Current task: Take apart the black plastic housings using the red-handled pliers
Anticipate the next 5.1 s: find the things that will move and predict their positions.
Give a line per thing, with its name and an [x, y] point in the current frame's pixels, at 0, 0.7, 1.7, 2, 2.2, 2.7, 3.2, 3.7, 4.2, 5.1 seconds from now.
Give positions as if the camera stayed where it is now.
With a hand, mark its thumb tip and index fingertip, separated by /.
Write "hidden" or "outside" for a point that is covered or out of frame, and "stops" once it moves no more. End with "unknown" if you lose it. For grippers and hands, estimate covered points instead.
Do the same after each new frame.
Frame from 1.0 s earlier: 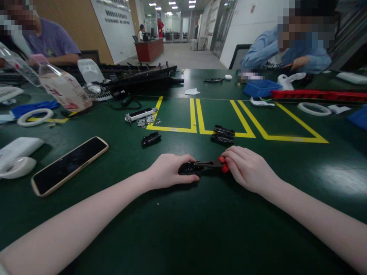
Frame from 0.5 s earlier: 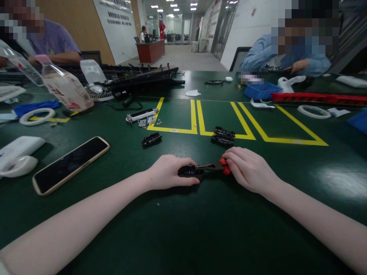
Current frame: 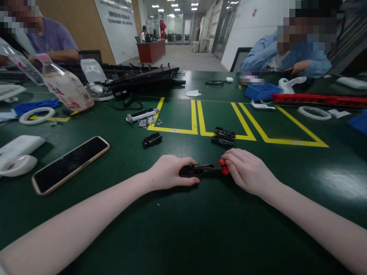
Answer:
left hand: [200, 181]/[197, 168] [199, 184]/[197, 171] [199, 185]/[197, 172] [199, 185]/[198, 172] [197, 186]/[199, 172] [191, 179]/[202, 158] [196, 186]/[199, 155] [197, 192]/[204, 150] [199, 193]/[197, 162] [200, 192]/[201, 153]

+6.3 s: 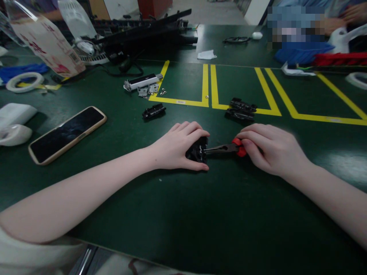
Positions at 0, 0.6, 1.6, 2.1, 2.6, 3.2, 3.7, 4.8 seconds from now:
left hand: [208, 168]/[210, 136] [209, 169]/[210, 136] [207, 166]/[207, 134] [207, 166]/[208, 134] [206, 166]/[208, 135] [206, 166]/[208, 135] [206, 166]/[209, 135] [203, 161]/[208, 135]

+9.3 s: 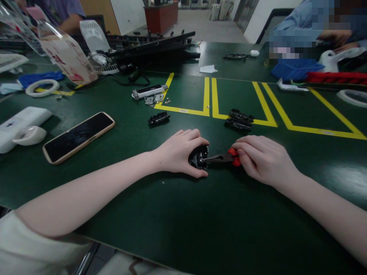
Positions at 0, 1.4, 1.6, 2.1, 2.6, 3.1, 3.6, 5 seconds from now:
left hand: [206, 175]/[209, 144] [207, 176]/[209, 144] [207, 175]/[210, 143] [208, 176]/[211, 143] [207, 175]/[208, 145] [207, 175]/[208, 144] [207, 175]/[208, 145] [205, 175]/[215, 150]
right hand: [236, 151]/[233, 149] [238, 150]/[233, 150] [237, 150]/[232, 150] [241, 149]/[230, 142] [241, 149]/[235, 150] [239, 150]/[233, 148] [241, 149]/[236, 148] [245, 150]/[238, 149]

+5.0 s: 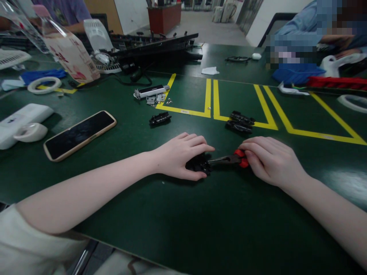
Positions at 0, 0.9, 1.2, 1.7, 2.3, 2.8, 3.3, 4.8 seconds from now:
black plastic housing: [199, 164] [192, 160] [192, 160] [191, 162] [199, 163] stops
left hand: [205, 175]/[215, 151] [199, 174]/[209, 144] [188, 169]/[201, 137] [190, 180]/[199, 148] [205, 181]/[201, 149] [206, 182]/[202, 148] [204, 179]/[205, 145] [202, 181]/[213, 145]
right hand: [244, 152]/[237, 151] [236, 159]/[233, 145] [236, 160]/[233, 147] [235, 160]/[228, 146] [230, 159]/[228, 151] [228, 158]/[229, 145] [231, 158]/[230, 145] [228, 158]/[228, 149]

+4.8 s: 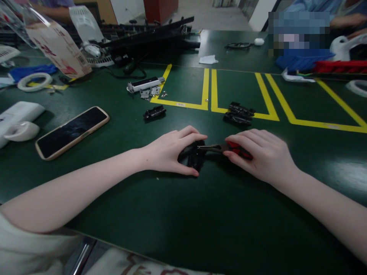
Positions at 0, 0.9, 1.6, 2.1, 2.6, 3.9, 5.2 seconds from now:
left hand: [197, 175]/[209, 138] [197, 174]/[204, 144] [197, 174]/[203, 144] [199, 172]/[202, 142] [198, 173]/[202, 143] [198, 173]/[202, 143] [197, 170]/[202, 135]

